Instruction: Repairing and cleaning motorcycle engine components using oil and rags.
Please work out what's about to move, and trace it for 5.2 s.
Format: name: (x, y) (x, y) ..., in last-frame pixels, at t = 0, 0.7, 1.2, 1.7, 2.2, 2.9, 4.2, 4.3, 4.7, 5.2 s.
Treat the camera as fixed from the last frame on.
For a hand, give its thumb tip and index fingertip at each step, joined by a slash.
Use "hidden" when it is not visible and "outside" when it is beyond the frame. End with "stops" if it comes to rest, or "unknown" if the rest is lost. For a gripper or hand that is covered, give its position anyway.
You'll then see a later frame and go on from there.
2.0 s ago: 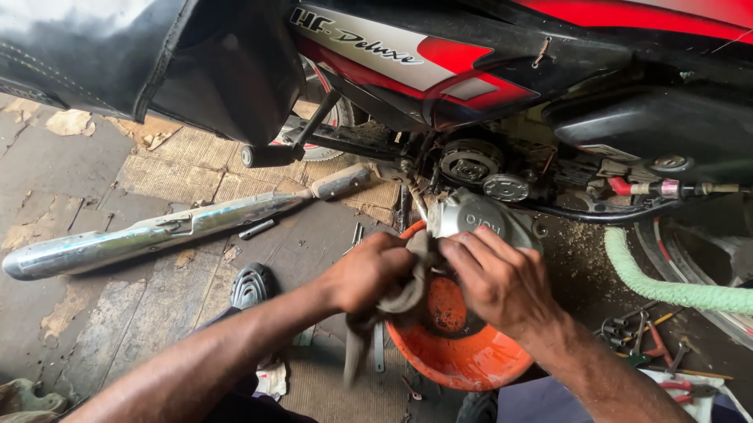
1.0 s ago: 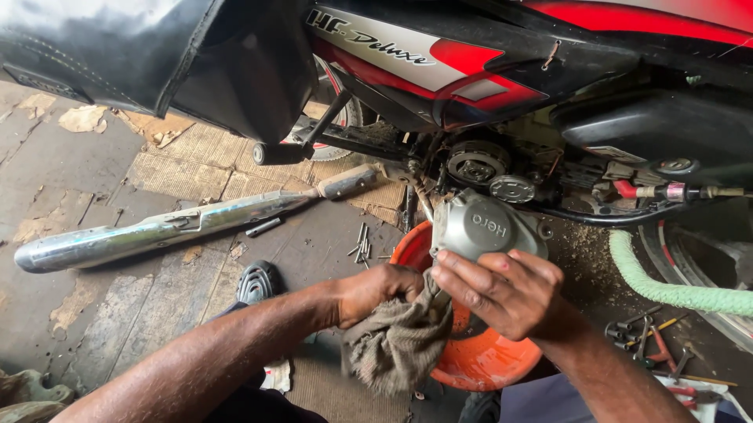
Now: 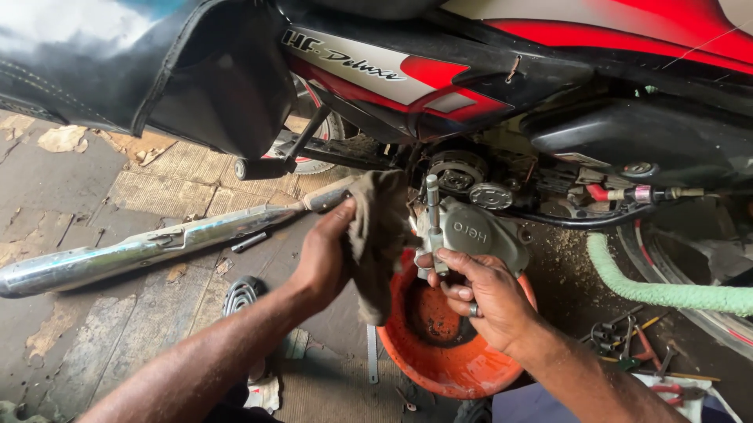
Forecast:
grey-brown cloth rag: (376, 235) (428, 235) (416, 247) (404, 265) (356, 238) (417, 284) (398, 270) (401, 272) (391, 255) (344, 271)
steel shaft with lever arm: (433, 221) (415, 228) (420, 232) (417, 261) (443, 239) (404, 303) (439, 278) (434, 277) stops
left hand: (345, 203)/(380, 210) (420, 247)/(429, 227) (404, 249)/(418, 246) (397, 253)/(418, 253) (317, 195)/(363, 229) (412, 299)/(421, 289) (406, 308)/(395, 282) (398, 300)/(389, 278) (404, 295)/(417, 240) (402, 286)/(386, 279)
right hand: (449, 254)/(427, 265) (427, 276)/(425, 288) (424, 271)/(428, 301) (420, 296)/(408, 315) (450, 282)/(424, 295) (432, 314)/(425, 325) (437, 291)/(445, 289) (431, 294)/(442, 288) (447, 276)/(444, 274) (446, 273)/(441, 280)

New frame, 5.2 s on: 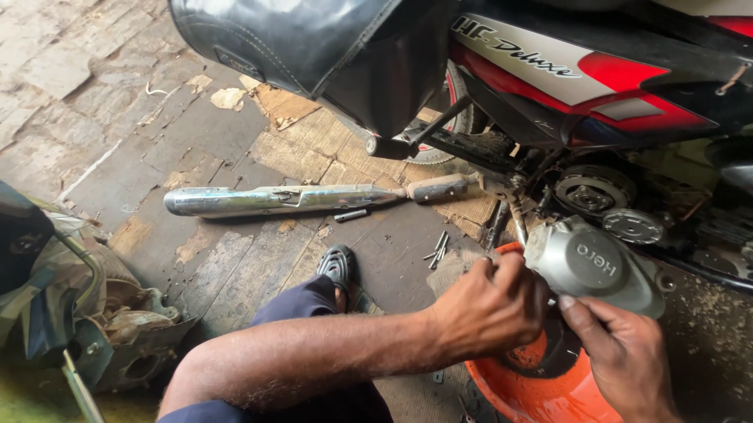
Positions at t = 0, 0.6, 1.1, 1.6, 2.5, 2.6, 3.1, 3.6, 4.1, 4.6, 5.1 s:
grey-brown cloth rag: (461, 270) (527, 356) (423, 258) (522, 295) (460, 234) (453, 228) (514, 352) (510, 354) (488, 315) (480, 307) (490, 321)
steel shaft with lever arm: (553, 301) (548, 296) (543, 291) (547, 303) (553, 288) (552, 286) (555, 325) (559, 379) (551, 337) (556, 324) (566, 303)
left hand: (520, 303)/(505, 291) (551, 331)/(547, 315) (520, 299)/(523, 278) (508, 301)/(524, 284) (528, 297)/(508, 290) (527, 305)/(510, 275) (529, 333)/(522, 321) (537, 296)/(539, 326) (515, 260)/(502, 291) (499, 273)/(502, 281) (540, 325)/(519, 305)
right hand: (569, 305)/(557, 311) (571, 307)/(553, 284) (551, 314)/(551, 315) (548, 328)/(547, 310) (577, 291)/(600, 279) (574, 288)/(560, 280) (568, 334)/(554, 309) (590, 350)/(591, 326) (612, 343)/(605, 318) (610, 337)/(608, 316) (616, 323)/(624, 313)

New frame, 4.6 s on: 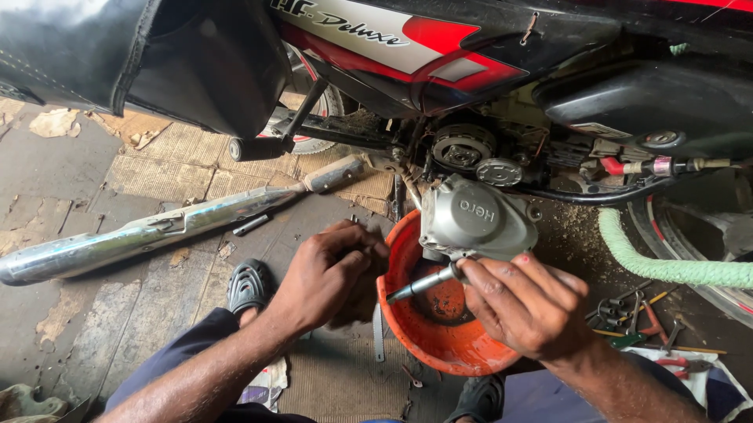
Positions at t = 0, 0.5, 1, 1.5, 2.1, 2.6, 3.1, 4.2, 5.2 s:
grey-brown cloth rag: (359, 288) (368, 299) (399, 318) (377, 309) (331, 221) (435, 277) (390, 270) (373, 223) (417, 353)
steel shaft with lever arm: (428, 281) (435, 258) (426, 240) (411, 229) (458, 236) (416, 296) (403, 311) (424, 273) (457, 290)
left hand: (367, 249)/(376, 255) (410, 289)/(394, 274) (401, 262)/(400, 272) (386, 253)/(380, 251) (279, 175)/(322, 194) (416, 290)/(433, 260) (394, 262)/(403, 252) (368, 225)/(375, 249) (428, 315)/(453, 309)
right hand: (473, 277)/(466, 259) (476, 263)/(481, 250) (411, 332)/(400, 345) (462, 269)/(474, 230) (462, 262)/(445, 290) (443, 295)/(428, 302) (442, 309)/(457, 319) (468, 270)/(479, 260) (452, 299)/(459, 266)

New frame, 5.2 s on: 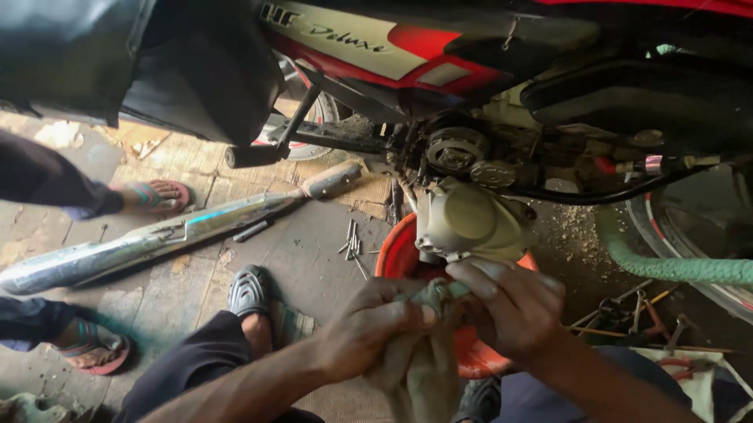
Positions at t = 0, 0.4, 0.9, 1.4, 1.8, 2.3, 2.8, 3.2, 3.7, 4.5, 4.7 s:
grey-brown cloth rag: (418, 352) (321, 244) (410, 309) (422, 318) (422, 287) (428, 301) (415, 387) (295, 237) (374, 365) (352, 340) (371, 312)
steel shaft with lever arm: (456, 289) (434, 268) (445, 278) (455, 297) (451, 288) (444, 301) (418, 360) (435, 323) (432, 296) (415, 289) (407, 291)
left hand: (428, 314)/(452, 308) (419, 297)/(406, 279) (419, 311)/(429, 300) (415, 303)/(411, 297) (417, 304)/(420, 290) (421, 314)/(417, 299) (426, 338)/(434, 333) (372, 263)/(369, 265) (386, 301)/(382, 332) (393, 304)/(402, 271) (410, 310)/(411, 279)
right hand: (451, 298)/(459, 265) (459, 285)/(464, 265) (450, 276)/(449, 256) (468, 300)/(474, 279) (464, 298)/(470, 276) (462, 308)/(465, 289) (454, 350)/(456, 317) (487, 303)/(495, 282) (475, 300)/(479, 279) (418, 306)/(419, 276) (420, 305)/(427, 279)

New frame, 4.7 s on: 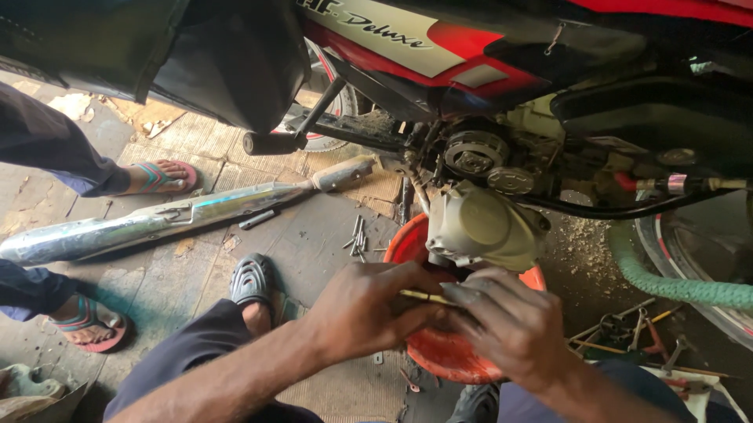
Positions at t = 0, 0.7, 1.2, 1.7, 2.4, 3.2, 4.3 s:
grey-brown cloth rag: (394, 315) (394, 319) (386, 339) (371, 291) (394, 313) (471, 289) (466, 289)
steel shaft with lever arm: (431, 297) (456, 303) (438, 304) (438, 290) (451, 275) (517, 268) (506, 260)
left hand: (434, 316)/(437, 286) (422, 323)/(424, 312) (427, 326)/(444, 292) (414, 286)/(416, 274) (407, 257)/(414, 251) (359, 252)/(352, 251) (472, 285)/(467, 254)
right hand: (441, 312)/(451, 286) (475, 304)/(481, 276) (468, 314)/(464, 292) (449, 314)/(436, 302) (449, 289)/(433, 285) (506, 269)/(495, 274) (498, 260)/(476, 257)

